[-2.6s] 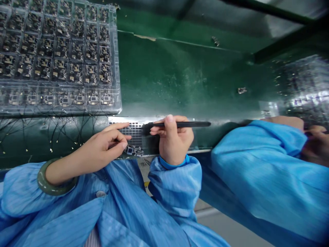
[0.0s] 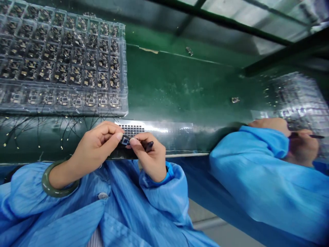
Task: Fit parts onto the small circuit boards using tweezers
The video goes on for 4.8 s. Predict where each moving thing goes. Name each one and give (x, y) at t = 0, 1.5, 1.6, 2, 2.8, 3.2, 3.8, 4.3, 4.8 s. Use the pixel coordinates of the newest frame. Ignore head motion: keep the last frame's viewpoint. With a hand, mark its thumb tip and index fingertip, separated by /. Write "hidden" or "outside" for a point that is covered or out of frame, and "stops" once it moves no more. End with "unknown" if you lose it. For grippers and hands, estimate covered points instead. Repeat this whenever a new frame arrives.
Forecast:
black tweezers: (147, 145) hidden outside (8, 40) (143, 4) (163, 69) (146, 132) (142, 127) (141, 78)
clear sheet of small black pads: (150, 132) (150, 132) (150, 132) (150, 132) (150, 132) (150, 132) (146, 129) (139, 127) (102, 138)
clear plastic tray of circuit boards: (61, 60) (61, 60) (61, 60) (61, 60) (61, 60) (61, 60) (61, 60) (61, 60) (64, 70)
left hand: (122, 134)/(124, 138) (6, 104)/outside (7, 101)/outside (23, 98)/(19, 83) (22, 101)/(9, 79) outside outside outside outside

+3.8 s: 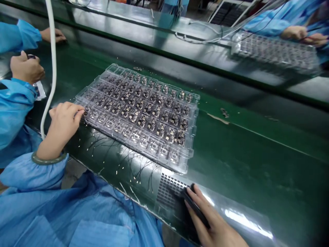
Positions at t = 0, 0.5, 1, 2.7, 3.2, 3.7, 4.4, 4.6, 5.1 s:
black tweezers: (195, 208) (194, 200) (209, 148) hidden (227, 209) (215, 237) (188, 230) (187, 229) (188, 216)
small circuit board: hidden hidden hidden hidden hidden hidden (97, 94) (94, 88) (158, 191)
clear sheet of small black pads: (198, 204) (203, 210) (202, 229) (202, 229) (202, 229) (206, 220) (207, 213) (208, 210) (208, 210)
clear plastic tray of circuit boards: (141, 111) (141, 111) (138, 112) (168, 126) stops
left hand: (84, 110)/(83, 111) (88, 111)/(86, 110) (84, 105)/(79, 98) (89, 97)/(91, 95) (98, 97)/(99, 96) unknown
right hand: (192, 208)/(188, 188) (190, 200)/(187, 182) (197, 142)/(196, 144) unknown

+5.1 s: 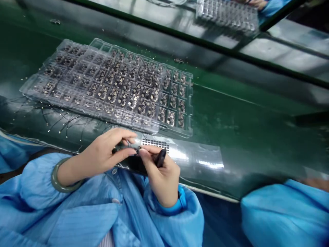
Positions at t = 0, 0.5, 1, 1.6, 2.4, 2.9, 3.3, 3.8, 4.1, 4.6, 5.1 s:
black tweezers: (160, 158) (171, 160) (177, 160) (179, 164) (201, 152) (200, 152) (200, 151) (200, 151) (212, 159) (216, 162) (193, 162)
small circuit board: (135, 148) (142, 150) (145, 149) (146, 151) (157, 173) (156, 172) (156, 172) (156, 173) (156, 171) (157, 170) (157, 161)
left hand: (132, 148)/(137, 138) (138, 145)/(135, 149) (136, 143)/(137, 144) (137, 144)/(135, 148) (155, 163)/(154, 168) (154, 162)/(152, 168) (154, 162)/(152, 168) (153, 162)/(152, 168) (154, 161)/(151, 167) (152, 159)/(149, 165) (154, 151)/(151, 155)
right hand: (142, 150)/(139, 149) (150, 149)/(148, 149) (154, 148)/(154, 148) (162, 151)/(158, 151) (186, 143)/(188, 146) (187, 142)/(188, 146) (187, 142)/(188, 146) (188, 142)/(188, 146) (209, 148)/(201, 152) (223, 156)/(209, 158) (183, 153)/(183, 157)

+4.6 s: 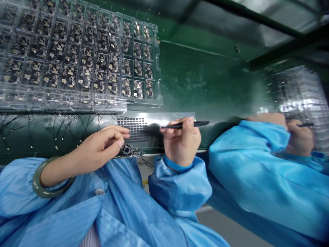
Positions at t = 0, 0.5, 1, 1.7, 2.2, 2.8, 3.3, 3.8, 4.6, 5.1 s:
black tweezers: (184, 125) (160, 133) (159, 132) (181, 145) (136, 138) (133, 143) (132, 151) outside (21, 13) outside
small circuit board: (130, 150) (125, 143) (124, 141) (126, 139) (119, 140) (117, 142) (108, 146) hidden hidden hidden
left hand: (123, 141)/(121, 147) (122, 133)/(121, 137) (121, 132)/(120, 137) (119, 130)/(120, 134) (117, 132)/(111, 135) (113, 138)/(113, 142) (99, 135)/(104, 137) (68, 106)/(67, 92) (68, 106)/(71, 96) (72, 109)/(70, 95)
right hand: (189, 117)/(178, 122) (149, 126)/(150, 131) (143, 124)/(145, 129) (168, 135)/(159, 135) (122, 138)/(123, 140) (120, 142)/(121, 144) (115, 147)/(107, 144) outside (25, 17)/(21, 10) outside/(78, 17)

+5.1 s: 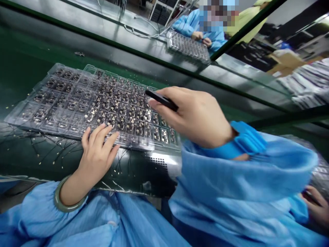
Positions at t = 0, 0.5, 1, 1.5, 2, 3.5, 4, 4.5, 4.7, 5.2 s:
black tweezers: (162, 101) (165, 128) (194, 149) (204, 163) (210, 137) hidden (168, 144) stops
clear sheet of small black pads: (167, 164) (167, 164) (167, 164) (162, 171) hidden (116, 142) (123, 149) (110, 115) (106, 121) (115, 133)
red-handled scissors: hidden hidden hidden hidden hidden hidden hidden (178, 170) (138, 187) (124, 174)
left hand: (115, 144)/(118, 134) (106, 137)/(103, 121) (121, 155)/(126, 140) (146, 194)/(156, 190) (156, 178)/(146, 174) (91, 150)/(98, 150) (94, 161)/(101, 157) (88, 127)/(86, 128) (94, 132)/(90, 133) (107, 148)/(103, 151)
right hand: (148, 103)/(149, 104) (153, 129)/(152, 129) (189, 141)/(173, 149) (200, 156)/(186, 162) (202, 136)/(196, 137) unknown

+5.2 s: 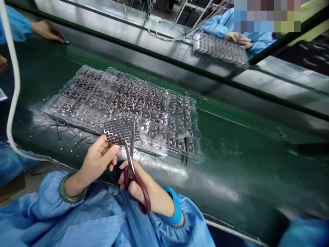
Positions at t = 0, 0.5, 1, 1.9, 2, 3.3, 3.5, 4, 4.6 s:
clear sheet of small black pads: (129, 132) (127, 133) (126, 132) (124, 133) (124, 133) (123, 135) (125, 137) (125, 138) (126, 141)
left hand: (119, 145)/(115, 147) (119, 147)/(115, 148) (118, 146)/(114, 149) (117, 147)/(113, 150) (117, 147)/(112, 151) (119, 147)/(116, 160) (120, 148)/(115, 162) (119, 147)/(115, 163) (122, 152)/(117, 169)
right hand: (130, 186)/(121, 170) (128, 185)/(123, 171) (125, 185)/(125, 172) (123, 186)/(125, 172) (123, 186)/(125, 172) (122, 189)/(124, 173) (123, 189)/(124, 173) (120, 190)/(125, 173) (121, 192)/(125, 173)

